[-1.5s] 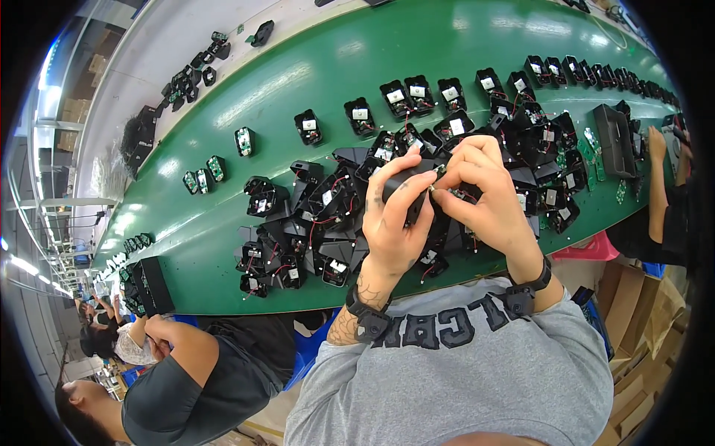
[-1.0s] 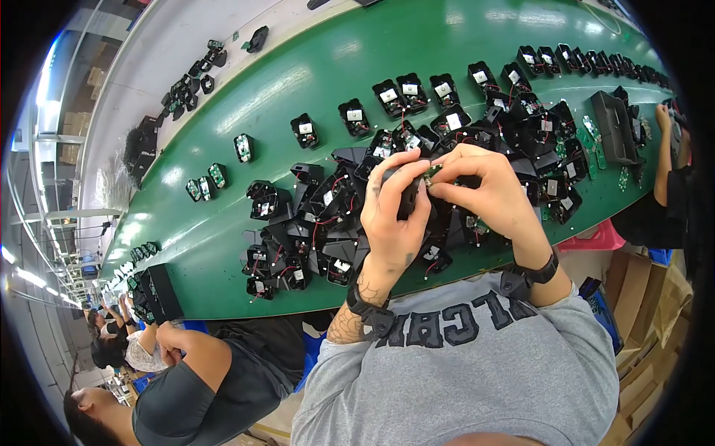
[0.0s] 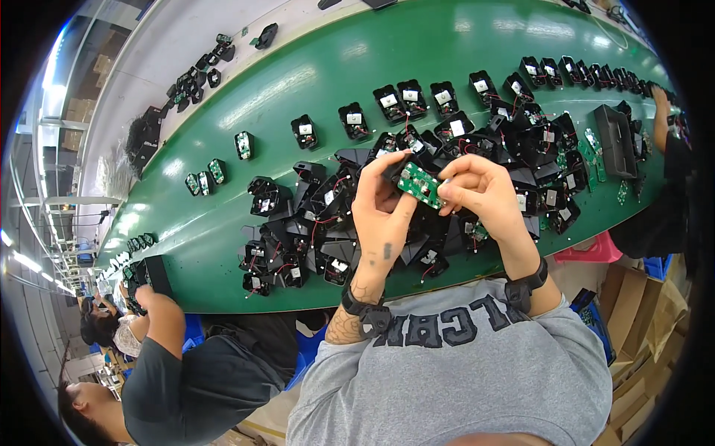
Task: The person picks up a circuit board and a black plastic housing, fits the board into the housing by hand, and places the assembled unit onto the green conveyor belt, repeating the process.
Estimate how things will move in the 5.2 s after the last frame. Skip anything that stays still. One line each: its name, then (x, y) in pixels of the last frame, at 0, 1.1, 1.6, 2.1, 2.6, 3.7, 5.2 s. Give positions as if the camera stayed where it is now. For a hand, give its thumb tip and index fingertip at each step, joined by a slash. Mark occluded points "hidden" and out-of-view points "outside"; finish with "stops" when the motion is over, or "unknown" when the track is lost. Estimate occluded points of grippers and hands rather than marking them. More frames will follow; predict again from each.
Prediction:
black plastic housing: (402, 176) (434, 188) (439, 188) (449, 178) (246, 144) (245, 168) (245, 168)
green circuit board: (421, 185) (435, 189) (440, 189) (450, 179) (246, 140) (245, 166) (245, 166)
black plastic housing: (305, 132) (305, 132) (305, 132) (305, 132) (305, 132) (362, 154) (412, 173)
green circuit board: hidden hidden hidden hidden (588, 136) (462, 189) (441, 190)
left hand: (420, 190)/(404, 155) (433, 197)/(420, 143) (450, 215)/(423, 144) (434, 202)/(424, 148) (254, 142)/(245, 128) (362, 159)/(346, 122) (428, 183)/(413, 147)
right hand: (444, 186)/(447, 183) (447, 185)/(444, 152) (446, 189)/(439, 156) (455, 190)/(449, 153) (597, 147)/(600, 138) (474, 186)/(469, 192) (453, 189)/(452, 182)

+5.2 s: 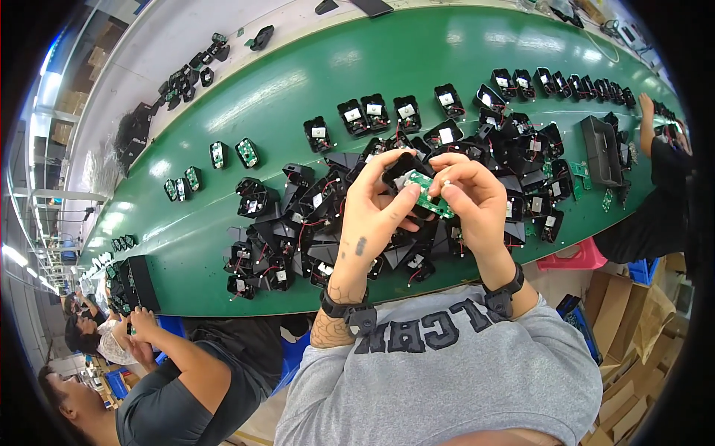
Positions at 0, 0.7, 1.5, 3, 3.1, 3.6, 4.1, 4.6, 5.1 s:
black plastic housing: (404, 175) (391, 178) (413, 176) (436, 178) (438, 179) (438, 182) (438, 183) (430, 181) (429, 182)
green circuit board: (430, 194) (424, 172) (441, 161) (470, 164) (472, 164) (468, 165) (466, 166) (456, 165) (455, 166)
left hand: (417, 187)/(404, 151) (417, 178)/(393, 152) (432, 174)/(410, 155) (458, 179)/(435, 165) (461, 179)/(438, 166) (459, 184)/(438, 174) (461, 186)/(438, 179) (454, 185)/(428, 173) (454, 183)/(432, 173)
right hand: (442, 193)/(441, 186) (445, 185)/(445, 178) (444, 178)/(446, 171) (470, 183)/(475, 173) (470, 183)/(473, 175) (465, 182)/(464, 179) (464, 182)/(463, 181) (459, 181)/(457, 176) (458, 179)/(455, 176)

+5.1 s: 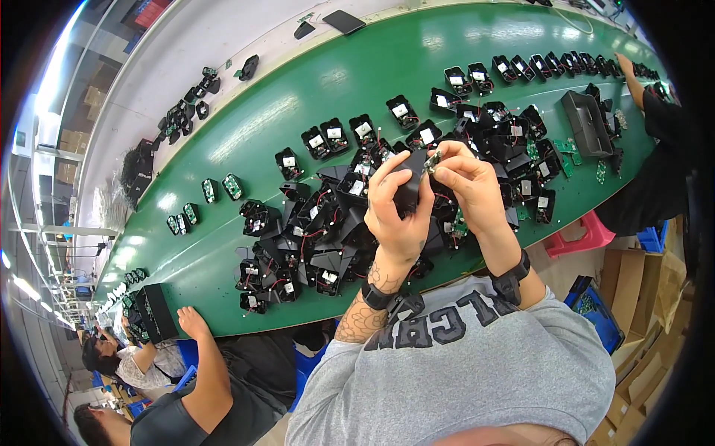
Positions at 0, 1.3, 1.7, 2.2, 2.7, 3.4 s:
black plastic housing: (409, 181) (403, 176) (408, 181) (415, 181) (428, 192) (430, 190)
green circuit board: (432, 162) (431, 178) (434, 185) (422, 184) (431, 193) (431, 192)
left hand: (431, 178)/(406, 170) (426, 184)/(397, 155) (430, 196)/(404, 157) (418, 196)/(411, 151) (434, 202)/(402, 144) (439, 208)/(418, 143)
right hand: (437, 174)/(435, 172) (446, 174)/(446, 173) (445, 185)/(442, 178) (432, 193)/(436, 174) (433, 191)/(420, 163) (434, 188)/(425, 158)

